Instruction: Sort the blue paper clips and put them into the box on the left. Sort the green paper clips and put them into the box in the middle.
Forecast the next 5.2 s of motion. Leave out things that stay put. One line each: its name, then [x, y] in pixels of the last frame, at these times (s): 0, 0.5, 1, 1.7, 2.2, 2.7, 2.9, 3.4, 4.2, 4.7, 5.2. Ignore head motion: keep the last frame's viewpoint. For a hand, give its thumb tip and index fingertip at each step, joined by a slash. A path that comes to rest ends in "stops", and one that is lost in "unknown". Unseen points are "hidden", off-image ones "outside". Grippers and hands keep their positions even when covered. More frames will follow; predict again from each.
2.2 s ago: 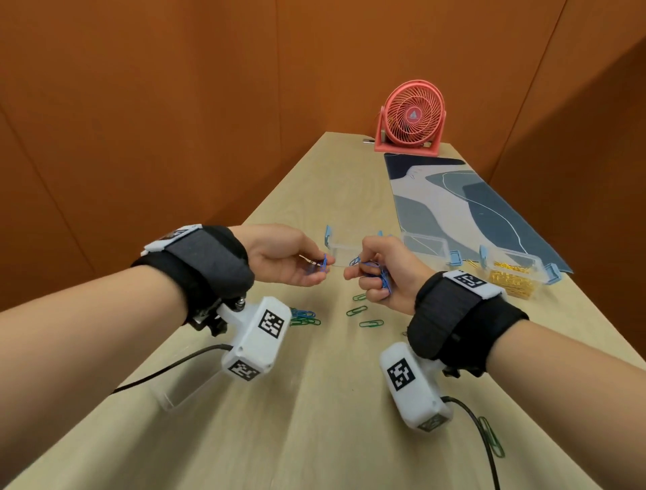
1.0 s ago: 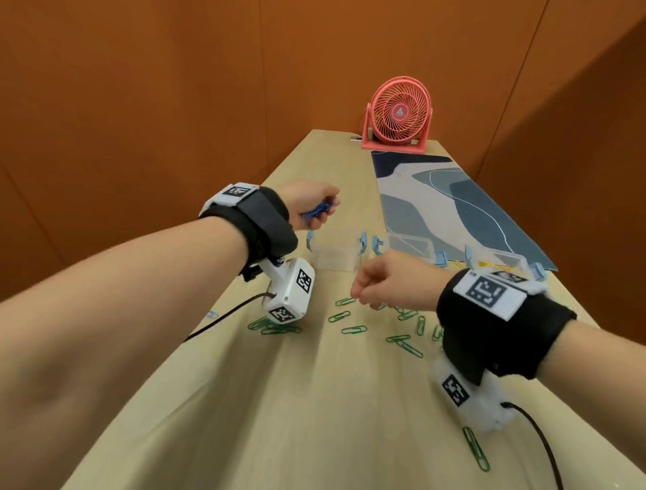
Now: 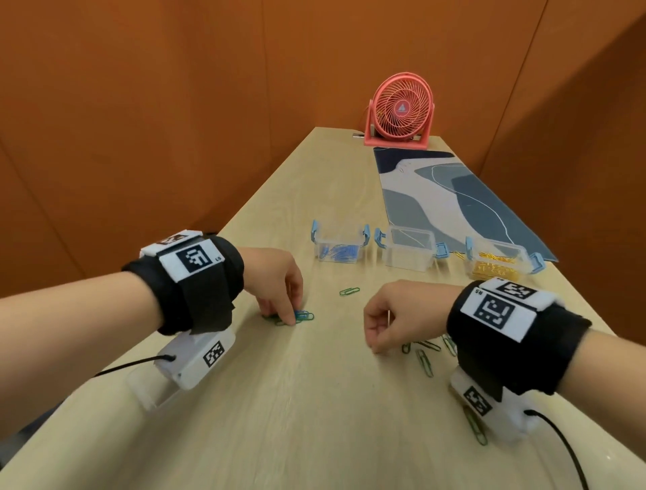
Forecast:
large bunch of green paper clips: [428, 351] [428, 351] [428, 351] [428, 351] [428, 351] [428, 351] [428, 351] [428, 351] [415, 339] [408, 336] [415, 288]
single blue paper clip: [304, 315] [331, 295] [327, 278] hidden hidden hidden hidden hidden hidden hidden hidden
left hand: [297, 321]/[298, 312] [317, 306]/[326, 301] [316, 277]/[319, 284] [220, 309]/[227, 295] [261, 288]/[259, 287] [352, 209]/[358, 214] [357, 207]/[362, 213] [377, 288]/[383, 294] [412, 374]/[416, 319] [397, 336]/[404, 326] [398, 299]/[401, 290]
right hand: [367, 345]/[365, 343] [324, 305]/[326, 301] [363, 315]/[353, 315] [358, 359]/[344, 352] [365, 385]/[353, 380] [489, 413]/[458, 343] [479, 444]/[454, 362] [440, 381]/[431, 301] [412, 364]/[400, 315] [412, 336]/[406, 324] [425, 299]/[421, 289]

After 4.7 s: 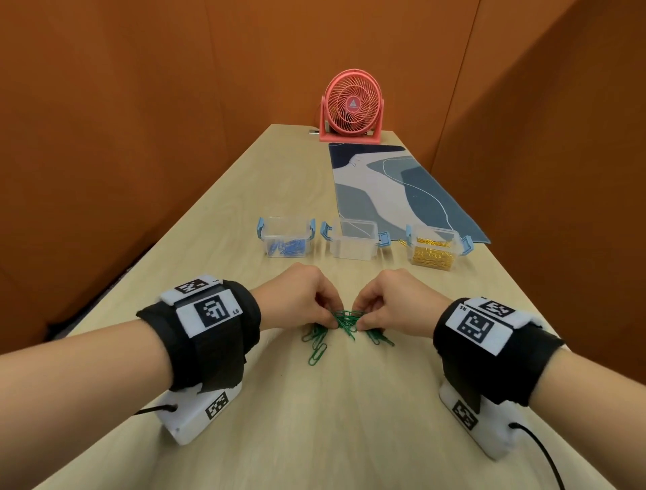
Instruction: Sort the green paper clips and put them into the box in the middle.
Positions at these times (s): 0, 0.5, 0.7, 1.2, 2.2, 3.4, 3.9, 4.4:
large bunch of green paper clips: [346, 321] [354, 275] [359, 232] [350, 250] stops
small bunch of green paper clips: [318, 341] [318, 341] [318, 341] [318, 341] [340, 332] [357, 342] [355, 335] [362, 332]
left hand: [339, 323]/[347, 313] [339, 287]/[342, 279] [347, 241]/[347, 233] [349, 220]/[354, 215] [343, 354]/[339, 323] [327, 327]/[326, 321] [334, 331]/[334, 333] [351, 337]/[356, 324]
right hand: [353, 322]/[349, 311] [363, 285]/[360, 277] [368, 243]/[369, 233] [357, 223]/[357, 209] [342, 353]/[330, 317] [359, 353]/[356, 330] [371, 343]/[363, 335] [369, 343]/[362, 329]

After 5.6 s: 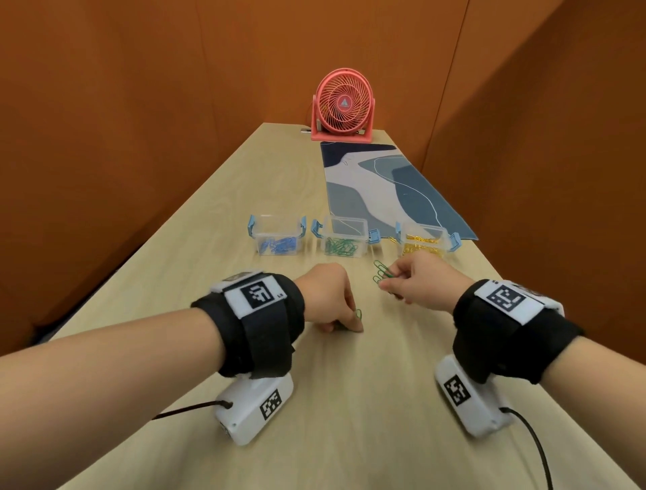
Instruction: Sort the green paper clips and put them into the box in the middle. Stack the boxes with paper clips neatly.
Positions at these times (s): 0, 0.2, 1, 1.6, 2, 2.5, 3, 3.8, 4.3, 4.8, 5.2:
clear box for blue paper clips: [277, 235] [277, 235] [277, 235] [277, 235] hidden hidden hidden [281, 235] [285, 236] [357, 239] [345, 235]
clear box for green paper clips: [344, 237] [344, 237] [344, 237] [349, 228] [378, 258] [374, 265] [361, 269] [349, 261] [353, 264] [346, 271] [346, 271]
clear box of yellow paper clips: [424, 240] [424, 240] [424, 240] [412, 268] [371, 294] [371, 298] [353, 301] [353, 301] [355, 303] [347, 294] [347, 294]
bunch of blue paper clips: [278, 245] [278, 245] hidden hidden hidden hidden hidden [281, 245] [283, 242] [360, 255] [345, 248]
large bunch of green paper clips: [341, 247] [341, 247] [341, 247] [346, 240] [374, 269] [372, 275] [355, 278] [347, 270] [357, 274] [348, 270] [348, 270]
small bunch of green paper clips: [383, 272] [376, 236] hidden hidden hidden hidden hidden hidden hidden hidden hidden
left hand: [363, 326]/[355, 317] [362, 322]/[354, 320] [356, 200]/[348, 209] [353, 241]/[356, 209] [387, 270]/[396, 227] [382, 286]/[393, 238] [379, 291]/[380, 231] [302, 198]/[294, 202] [298, 245]/[284, 219] [383, 249]/[362, 218] [358, 253]/[356, 217]
right hand: [376, 281]/[384, 291] [371, 243]/[382, 253] [399, 224]/[398, 206] [403, 287]/[401, 241] [385, 312]/[379, 279] [383, 304]/[382, 278] [363, 289]/[379, 250] [349, 276]/[360, 237] [380, 245]/[364, 252] [375, 251]/[364, 254] [367, 267]/[349, 241]

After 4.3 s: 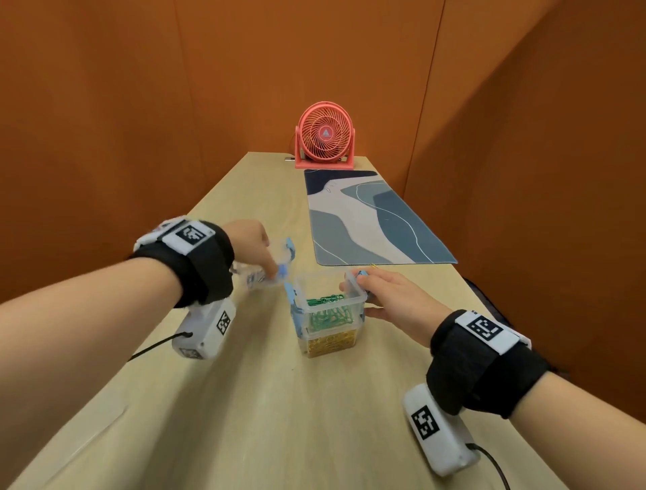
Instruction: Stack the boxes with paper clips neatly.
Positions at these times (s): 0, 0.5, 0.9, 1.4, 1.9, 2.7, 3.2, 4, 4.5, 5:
clear box for blue paper clips: [266, 268] [336, 271] [324, 268] [320, 266] [313, 268] [321, 269] [319, 263] [227, 310] [259, 314] [259, 314]
clear box for green paper clips: [327, 301] [319, 310] [319, 310] [319, 310] [319, 310] [317, 308] [316, 307] [299, 292] [310, 289] [317, 289]
clear box of yellow paper clips: [330, 340] [319, 335] [319, 335] [319, 335] [319, 335] [313, 334] [314, 335] [298, 329] [307, 326] [319, 322]
bunch of blue paper clips: [264, 275] [338, 288] [323, 281] [320, 278] [312, 277] [322, 281] [321, 273] [279, 304] [256, 319] [256, 319]
large bunch of green paper clips: [329, 313] [318, 311] [318, 311] [318, 311] [318, 311] [315, 308] [315, 307] [296, 302] [308, 298] [315, 298]
left hand: [279, 278]/[265, 251] [360, 282]/[340, 251] [336, 286]/[334, 249] [339, 287]/[342, 246] [311, 251]/[286, 268] [341, 289]/[327, 249] [337, 277]/[319, 247] [256, 302]/[228, 297] [272, 285]/[272, 301] [265, 280]/[276, 286]
right hand: [359, 275]/[343, 284] [354, 281]/[344, 284] [346, 299]/[327, 274] [381, 289]/[359, 275] [318, 291]/[323, 262] [344, 267]/[320, 265] [364, 283]/[338, 266] [332, 302]/[331, 309] [341, 298]/[335, 321] [350, 299]/[348, 323]

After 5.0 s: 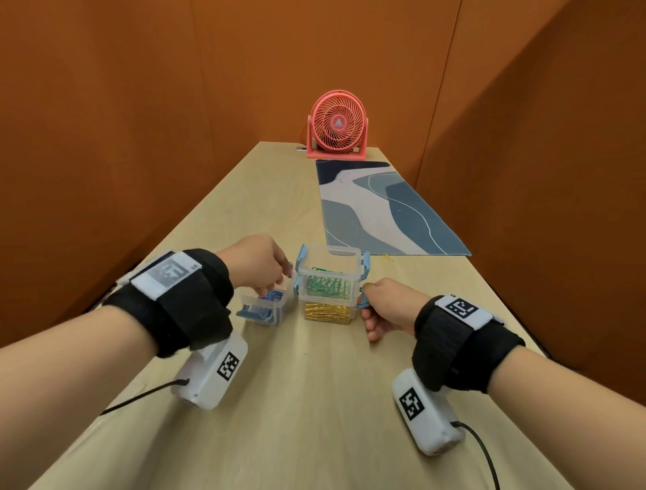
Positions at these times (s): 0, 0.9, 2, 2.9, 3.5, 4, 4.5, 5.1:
clear box for blue paper clips: [264, 305] [264, 305] [264, 305] [264, 305] hidden hidden hidden [286, 226]
clear box for green paper clips: [330, 276] [326, 232] [337, 263] [341, 280] [344, 284] [345, 284] [347, 282] [348, 293]
bunch of blue paper clips: [263, 308] [263, 308] [263, 308] [263, 308] hidden hidden hidden [289, 238]
large bunch of green paper clips: [328, 285] [323, 245] [334, 276] [338, 291] [339, 294] stops
left hand: [280, 266]/[290, 272] [334, 247]/[328, 214] [338, 280]/[338, 235] [354, 299]/[347, 255] [337, 270]/[304, 277] [335, 285]/[305, 293] [336, 241]/[295, 259] [311, 232]/[298, 210]
right hand: [364, 288]/[361, 310] [392, 263]/[387, 263] [366, 284]/[372, 294] [338, 314]/[347, 278] [346, 307]/[354, 274] [347, 307]/[354, 274] [351, 309]/[352, 269] [371, 256]/[370, 267]

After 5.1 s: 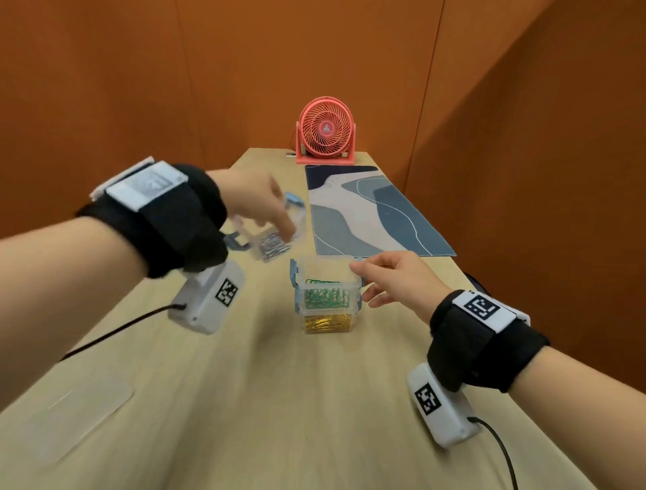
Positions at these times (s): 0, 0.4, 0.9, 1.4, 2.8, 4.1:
clear box for blue paper clips: [270, 232] [332, 261] [323, 260] [315, 258] [309, 278] [309, 278]
clear box for green paper clips: [327, 285] [327, 285] [327, 285] [327, 285] [306, 327] [310, 318]
clear box of yellow paper clips: [328, 322] [328, 322] [328, 322] [328, 322] [310, 353] [309, 345]
clear plastic lid: [79, 416] [79, 416] [79, 416] [79, 416] [302, 202] [303, 253]
bunch of blue paper clips: [273, 243] [327, 270] [314, 270] [313, 268] [309, 292] [309, 286]
large bunch of green paper clips: [326, 296] [326, 296] [326, 296] [326, 296] [308, 327] [309, 318]
left hand: [295, 237]/[283, 216] [349, 271]/[354, 225] [337, 281]/[352, 229] [295, 236]/[277, 244] [301, 174]/[282, 173] [308, 240]/[271, 243]
right hand: [355, 259]/[355, 270] [362, 268]/[353, 277] [343, 281]/[344, 288] [322, 273]/[327, 241] [347, 252]/[325, 256] [335, 239]/[346, 216]

